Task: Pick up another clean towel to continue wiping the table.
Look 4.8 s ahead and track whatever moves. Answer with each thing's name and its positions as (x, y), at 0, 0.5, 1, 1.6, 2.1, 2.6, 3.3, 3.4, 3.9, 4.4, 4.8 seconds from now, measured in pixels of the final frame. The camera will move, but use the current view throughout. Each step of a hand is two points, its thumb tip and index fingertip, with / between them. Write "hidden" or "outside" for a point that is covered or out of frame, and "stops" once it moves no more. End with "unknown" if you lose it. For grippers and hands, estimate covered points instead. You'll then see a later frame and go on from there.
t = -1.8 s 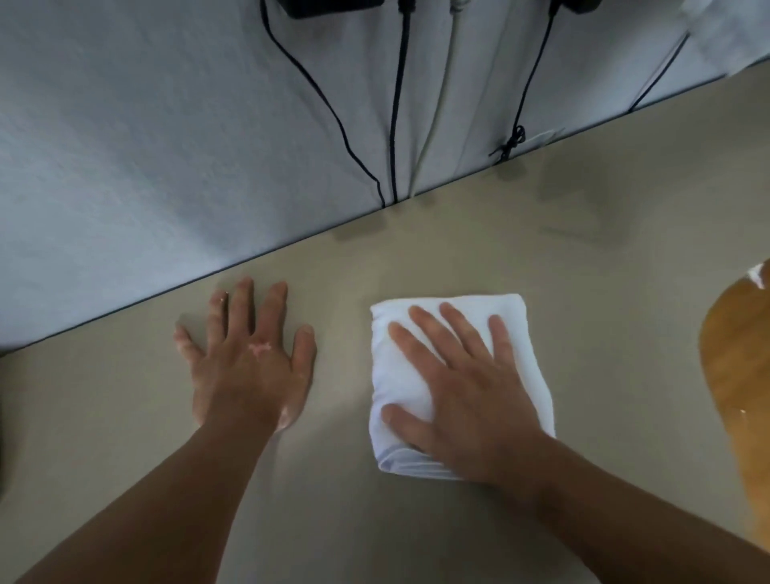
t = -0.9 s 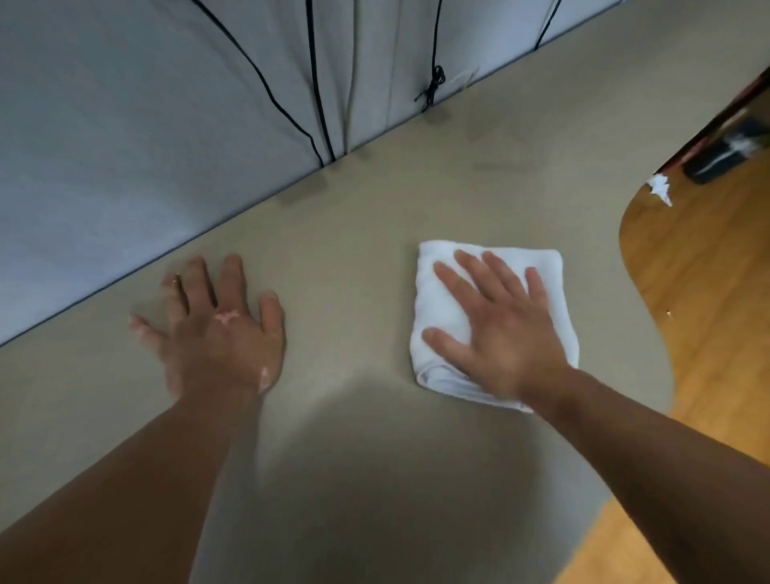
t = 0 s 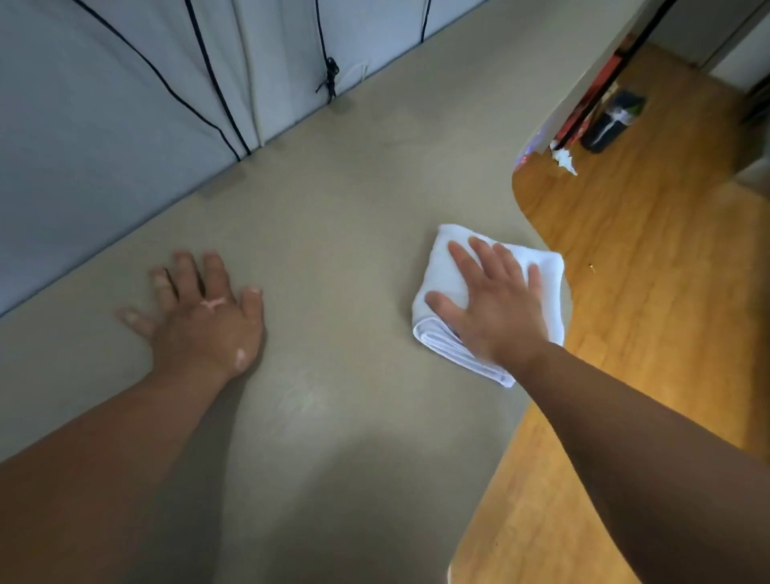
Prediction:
folded white towel: (491, 302) (458, 431) (530, 273) (490, 336) (495, 190) (500, 165) (474, 129) (471, 118) (439, 217) (404, 137) (376, 194)
left hand: (245, 285)/(207, 256) (351, 247)/(328, 216) (350, 245)/(324, 213) (345, 226)/(323, 219) (334, 190)/(306, 175) (345, 182)/(308, 169) (337, 176)/(305, 164) (335, 175)/(304, 163) (325, 182)/(297, 161) (293, 193)/(249, 168) (294, 203)/(257, 189)
right hand: (434, 293)/(456, 245) (397, 462)/(399, 375) (480, 264)/(497, 222) (428, 346)/(442, 283) (452, 189)/(455, 152) (459, 166)/(460, 134) (433, 129)/(431, 103) (427, 113)/(431, 90) (391, 236)/(390, 193) (358, 140)/(362, 104) (329, 211)/(324, 174)

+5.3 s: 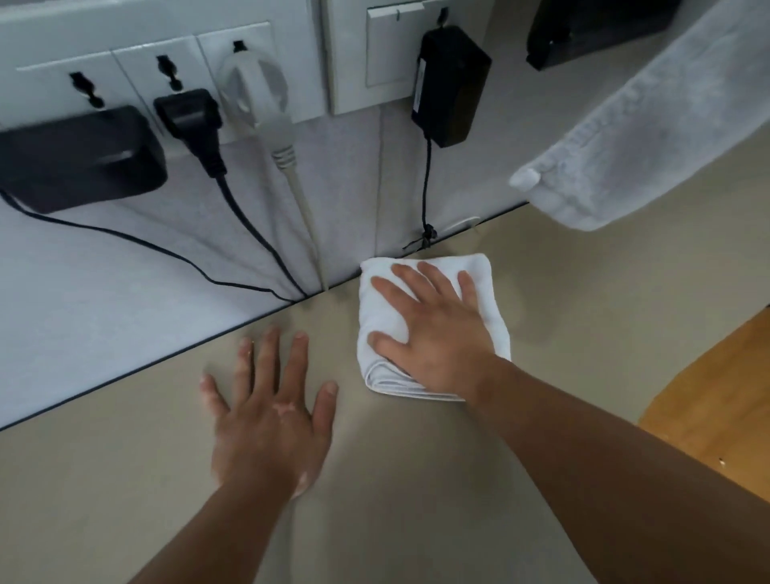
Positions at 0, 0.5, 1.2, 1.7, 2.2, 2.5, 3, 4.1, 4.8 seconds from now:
folded white towel: (433, 326) (529, 288) (559, 288) (586, 245) (591, 274) (625, 225) (596, 392) (655, 351) (639, 364)
left hand: (325, 381)/(295, 331) (330, 376)/(299, 332) (453, 299)/(434, 279) (455, 296)/(431, 274) (455, 297)/(430, 273) (455, 296)/(431, 280) (455, 296)/(430, 268) (463, 296)/(435, 270) (476, 284)/(445, 274)
right hand: (374, 333)/(380, 278) (474, 276)/(490, 237) (507, 287)/(508, 237) (536, 240)/(543, 201) (545, 267)/(543, 228) (582, 199)/(600, 179) (534, 401)/(536, 340) (597, 348)/(604, 299) (579, 349)/(598, 313)

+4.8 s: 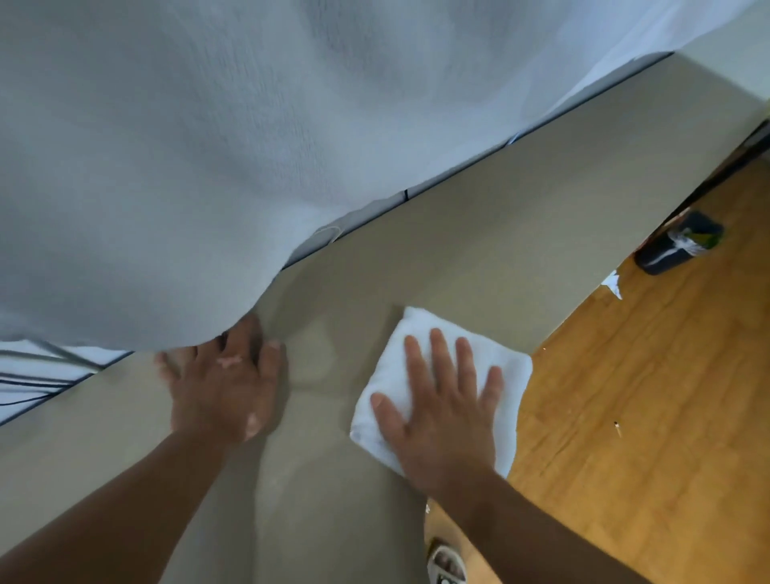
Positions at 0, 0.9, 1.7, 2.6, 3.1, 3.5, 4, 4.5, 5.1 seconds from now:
folded white towel: (443, 400) (497, 253) (512, 205) (528, 226) (531, 275) (585, 248) (575, 276) (631, 242) (578, 278)
left hand: (267, 343)/(248, 330) (375, 275)/(345, 256) (383, 274)/(342, 250) (385, 272)/(343, 247) (376, 281)/(354, 270) (428, 270)/(404, 257) (466, 253)/(450, 238) (493, 211)/(466, 194) (494, 215)/(467, 195)
right hand: (381, 396)/(412, 348) (451, 246)/(462, 210) (471, 198)/(469, 172) (488, 220)/(492, 188) (484, 274)/(492, 235) (546, 243)/(552, 211) (530, 270)/(543, 239) (595, 241)/(600, 219) (534, 276)/(542, 245)

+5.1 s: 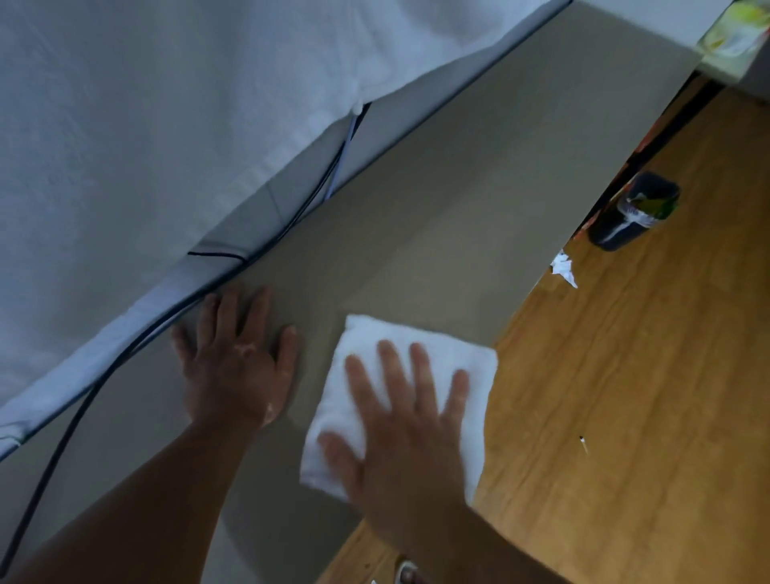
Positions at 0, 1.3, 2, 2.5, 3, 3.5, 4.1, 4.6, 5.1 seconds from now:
folded white towel: (402, 415) (411, 333) (378, 292) (412, 223) (447, 202) (467, 160) (486, 205) (558, 169) (493, 282)
left hand: (287, 329)/(260, 294) (278, 336)/(246, 292) (269, 328)/(237, 295) (320, 292)/(290, 269) (363, 235)/(343, 216) (382, 234)/(351, 213) stops
right hand: (329, 434)/(354, 365) (345, 335)/(371, 269) (318, 336)/(306, 277) (356, 222)/(358, 178) (396, 216)/(393, 176) (429, 139)/(425, 117) (433, 226)/(440, 174) (511, 148)/(533, 126) (442, 314)/(450, 247)

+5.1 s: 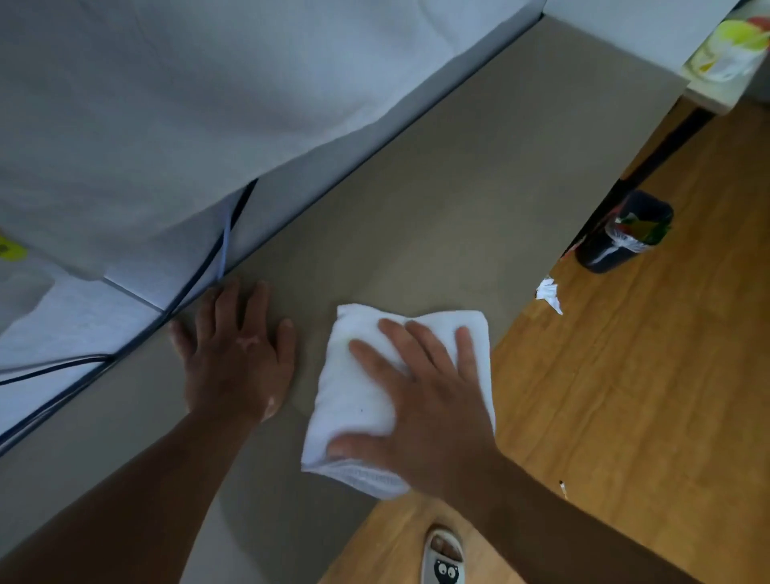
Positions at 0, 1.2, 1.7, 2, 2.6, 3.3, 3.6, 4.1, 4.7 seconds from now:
folded white towel: (402, 395) (509, 219) (490, 173) (465, 191) (407, 229) (497, 117) (507, 166) (543, 72) (531, 133)
left hand: (282, 323)/(257, 291) (367, 249)/(329, 225) (367, 252)/(329, 226) (372, 258)/(328, 229) (350, 262)/(315, 228) (424, 172)/(379, 156) (431, 177)/(387, 168) (425, 181)/(380, 171) (433, 171)/(391, 157)
right hand: (329, 447)/(357, 344) (450, 210)/(476, 172) (453, 141)/(459, 122) (405, 184)/(442, 146) (359, 237)/(354, 198) (453, 97)/(464, 84) (469, 174)/(463, 148) (514, 31)/(516, 51) (492, 126)/(491, 111)

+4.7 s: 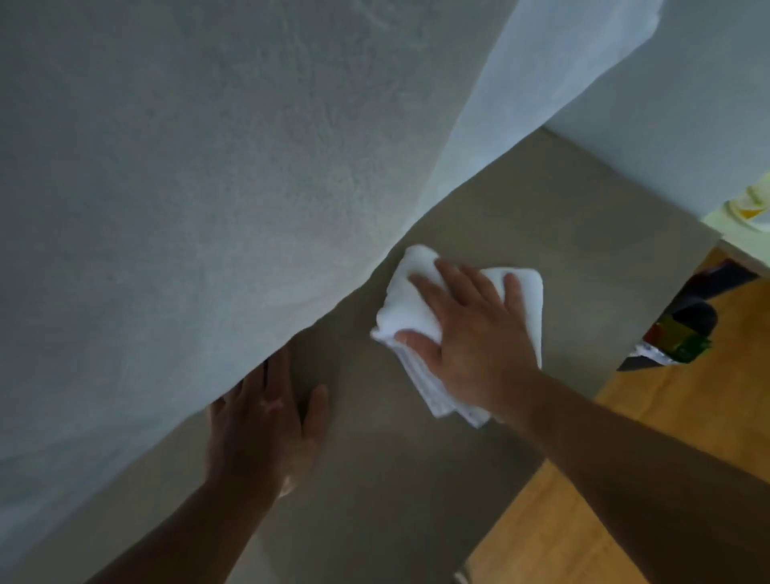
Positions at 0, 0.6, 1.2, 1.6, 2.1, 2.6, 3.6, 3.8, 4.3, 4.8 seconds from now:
folded white towel: (461, 331) (483, 260) (549, 185) (631, 226) (581, 335) (663, 243) (558, 256) (558, 217) (518, 426) (559, 366)
left hand: (317, 383)/(277, 343) (408, 321)/(373, 283) (405, 321)/(371, 277) (408, 322)/(372, 277) (407, 323)/(371, 278) (406, 323)/(372, 276) (404, 323)/(372, 278) (406, 321)/(372, 276) (380, 353)/(356, 308) (256, 481)/(228, 418)
right hand: (401, 328)/(418, 283) (424, 252)/(445, 215) (500, 147)/(529, 143) (576, 203)/(607, 180) (521, 318)/(544, 281) (607, 217)/(649, 190) (505, 232)/(532, 200) (505, 190)/(533, 174) (459, 439)/(466, 373) (495, 337)/(535, 307)

